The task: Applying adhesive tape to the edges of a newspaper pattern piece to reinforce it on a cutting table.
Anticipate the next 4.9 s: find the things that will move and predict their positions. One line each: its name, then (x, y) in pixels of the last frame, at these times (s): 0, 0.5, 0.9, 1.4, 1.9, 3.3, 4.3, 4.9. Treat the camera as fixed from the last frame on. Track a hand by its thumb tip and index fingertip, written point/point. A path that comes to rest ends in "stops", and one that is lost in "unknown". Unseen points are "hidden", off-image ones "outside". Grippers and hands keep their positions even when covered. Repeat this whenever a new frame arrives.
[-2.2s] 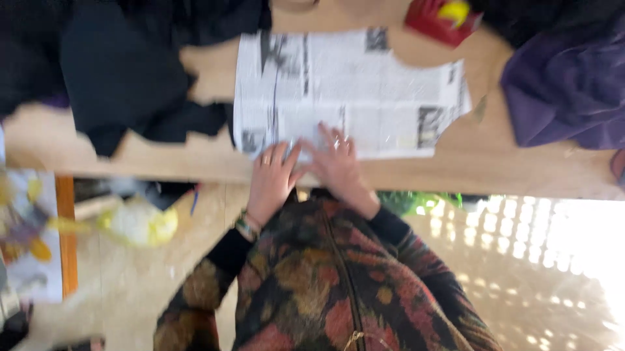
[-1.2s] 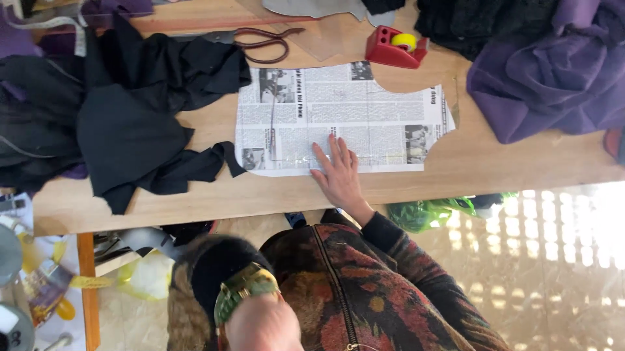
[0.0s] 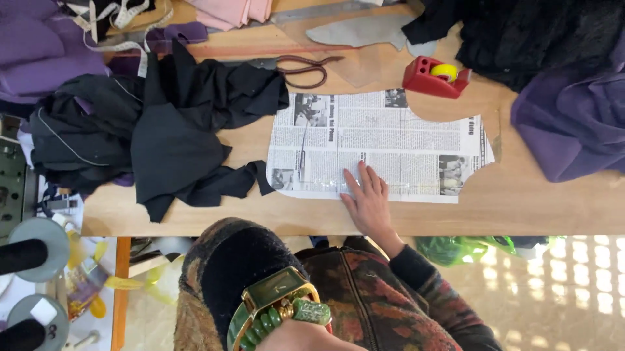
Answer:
clear tape strip: hidden hidden hidden hidden (455, 83) (417, 150) (303, 183) (302, 185)
left hand: (266, 177)/(264, 159) (358, 164)/(360, 138) (412, 138)/(422, 110) (437, 105)/(454, 63) (434, 101)/(441, 72) (381, 194)/(376, 178) (313, 212)/(299, 190) (311, 211)/(299, 191)
right hand: (341, 194)/(344, 171) (340, 196)/(342, 174) (351, 195)/(352, 173) (469, 93)/(473, 74) (459, 78)/(463, 82) (409, 153)/(414, 135) (303, 169)/(302, 185) (301, 179)/(309, 184)

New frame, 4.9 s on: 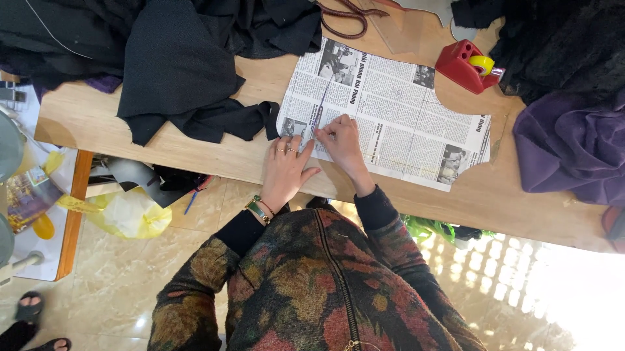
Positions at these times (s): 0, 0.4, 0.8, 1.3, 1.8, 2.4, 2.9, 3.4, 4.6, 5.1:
clear tape strip: hidden hidden hidden hidden hidden hidden hidden (496, 70) (518, 106) (478, 112)
left hand: (319, 166)/(311, 142) (318, 167)/(311, 144) (318, 168)/(309, 139) (316, 164)/(306, 139) (316, 163)/(310, 137) (320, 152)/(310, 133) (423, 113)/(432, 87) (460, 71)/(480, 47) (514, 99)/(522, 80) (461, 116)/(459, 118)
right hand: (316, 130)/(321, 138) (314, 135)/(320, 139) (315, 137)/(321, 140) (315, 140)/(325, 142) (321, 138)/(340, 139) (350, 129)/(356, 128) (505, 76)/(503, 64) (500, 62)/(496, 71) (552, 105)/(510, 100) (511, 111)/(484, 104)

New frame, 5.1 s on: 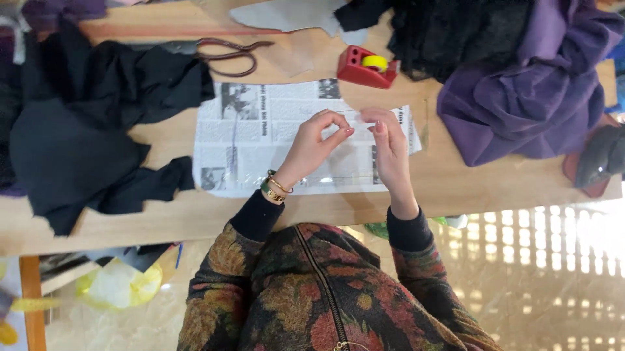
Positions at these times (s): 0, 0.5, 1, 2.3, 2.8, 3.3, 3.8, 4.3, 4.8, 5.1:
clear tape strip: (358, 124) (291, 141) (278, 138) (232, 156) (233, 157) (234, 157) (235, 157) (233, 158) (232, 153) (235, 148)
left hand: (349, 130)/(347, 132) (289, 156)/(282, 139) (280, 157)/(276, 141) (176, 206)/(167, 204) (249, 196)/(237, 177) stops
right hand: (380, 119)/(361, 115) (291, 137)/(292, 137) (281, 136)/(283, 141) (233, 160)/(236, 158) (229, 158)/(235, 157) (231, 159)/(234, 158) (234, 159)/(239, 158) (233, 162)/(238, 158) (231, 161)/(247, 144) (242, 134)/(253, 130)

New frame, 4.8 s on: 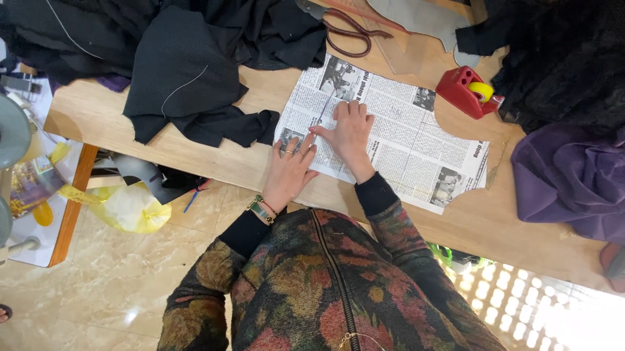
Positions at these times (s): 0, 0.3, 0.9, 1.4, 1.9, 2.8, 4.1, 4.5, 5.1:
clear tape strip: hidden hidden hidden hidden hidden (510, 103) (504, 127) (495, 111) (381, 101)
left hand: (317, 171)/(314, 148) (318, 171)/(313, 147) (335, 136)/(329, 115) (335, 138)/(330, 118) (375, 126)/(373, 98) (474, 106)/(486, 81) (469, 105)/(479, 86) (498, 105)/(495, 109) (368, 93)/(376, 88)
right hand: (314, 130)/(336, 120) (334, 108)/(347, 109) (421, 133)/(432, 126) (415, 130)/(425, 121) (507, 105)/(510, 92) (524, 97)/(520, 106) (514, 125)/(509, 128) (505, 120)/(496, 121) (398, 105)/(385, 113)

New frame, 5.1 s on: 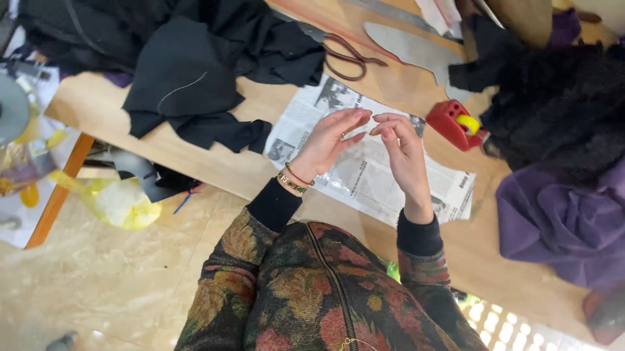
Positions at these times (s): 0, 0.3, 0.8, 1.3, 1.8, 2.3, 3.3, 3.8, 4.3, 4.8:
clear tape strip: (370, 122) (363, 118) (366, 128) (327, 128) (332, 124) (322, 126) (318, 125) (324, 122) stops
left hand: (359, 112)/(367, 109) (342, 115)/(344, 116) (249, 121)/(244, 140) (324, 133)/(320, 134) (327, 136)/(328, 125) (329, 175)/(325, 149) (329, 180)/(323, 151) (329, 182)/(322, 151) (369, 165)/(376, 131) (450, 138)/(466, 114)
right hand: (384, 126)/(373, 132) (370, 124)/(368, 128) (381, 116)/(365, 131) (335, 117)/(328, 130) (336, 119)/(338, 120) (322, 122)/(322, 124) (316, 128)/(320, 125) (335, 109)/(341, 107) (484, 138)/(491, 130) (482, 131)/(483, 134)

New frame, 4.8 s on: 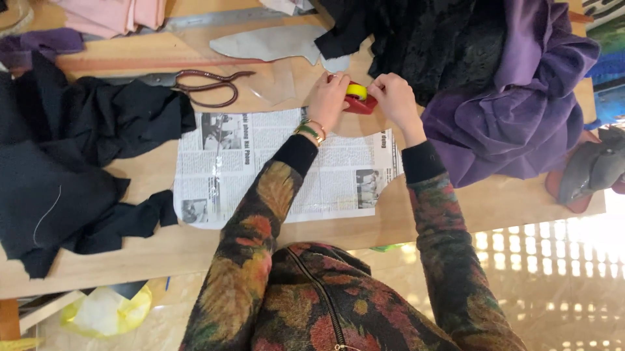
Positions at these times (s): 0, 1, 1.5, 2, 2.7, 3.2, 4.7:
clear tape strip: (369, 91) (379, 100) (362, 121) (252, 169) (241, 152) (337, 110) (368, 93)
left hand: (349, 106)/(349, 79) (350, 103)/(351, 77) (349, 120)/(351, 111) (246, 180)/(249, 173) (238, 198)/(210, 175) (234, 193)/(201, 172) (229, 230)/(229, 221)
right hand: (370, 88)/(373, 90) (377, 111)/(378, 113) (373, 121)/(370, 125) (254, 167)/(256, 164) (241, 151)/(243, 149) (340, 109)/(339, 111) (367, 91)/(371, 97)

